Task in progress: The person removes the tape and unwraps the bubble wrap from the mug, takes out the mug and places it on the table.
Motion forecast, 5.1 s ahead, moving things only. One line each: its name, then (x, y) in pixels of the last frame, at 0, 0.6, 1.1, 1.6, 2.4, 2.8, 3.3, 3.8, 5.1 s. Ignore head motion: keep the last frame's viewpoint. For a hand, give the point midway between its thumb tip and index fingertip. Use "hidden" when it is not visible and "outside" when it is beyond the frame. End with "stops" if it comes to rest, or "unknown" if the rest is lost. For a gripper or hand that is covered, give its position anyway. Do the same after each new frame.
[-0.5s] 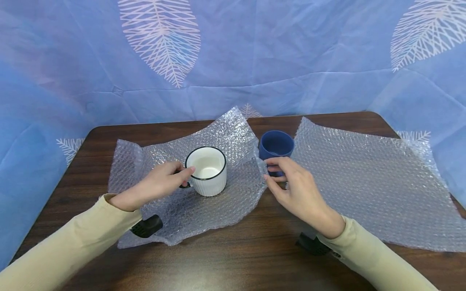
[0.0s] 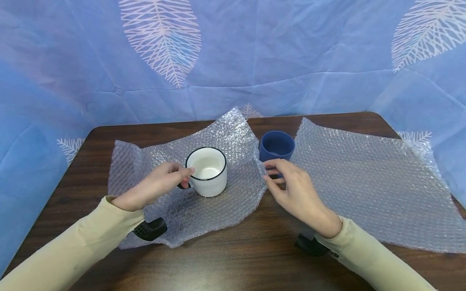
white mug with black rim: (208, 171) (200, 171) (194, 163) (197, 166) (212, 172) (226, 178) (252, 193) (263, 203) (237, 178)
clear bubble wrap sheet: (184, 192) (177, 191) (172, 187) (166, 187) (163, 181) (163, 181) (163, 181) (163, 181) (147, 175)
left hand: (197, 176) (190, 177) (182, 168) (184, 170) (197, 176) (210, 181) (233, 194) (245, 204) (225, 183)
right hand: (269, 172) (265, 172) (259, 172) (254, 173) (270, 172) (278, 170) (282, 168) (285, 167) (280, 170)

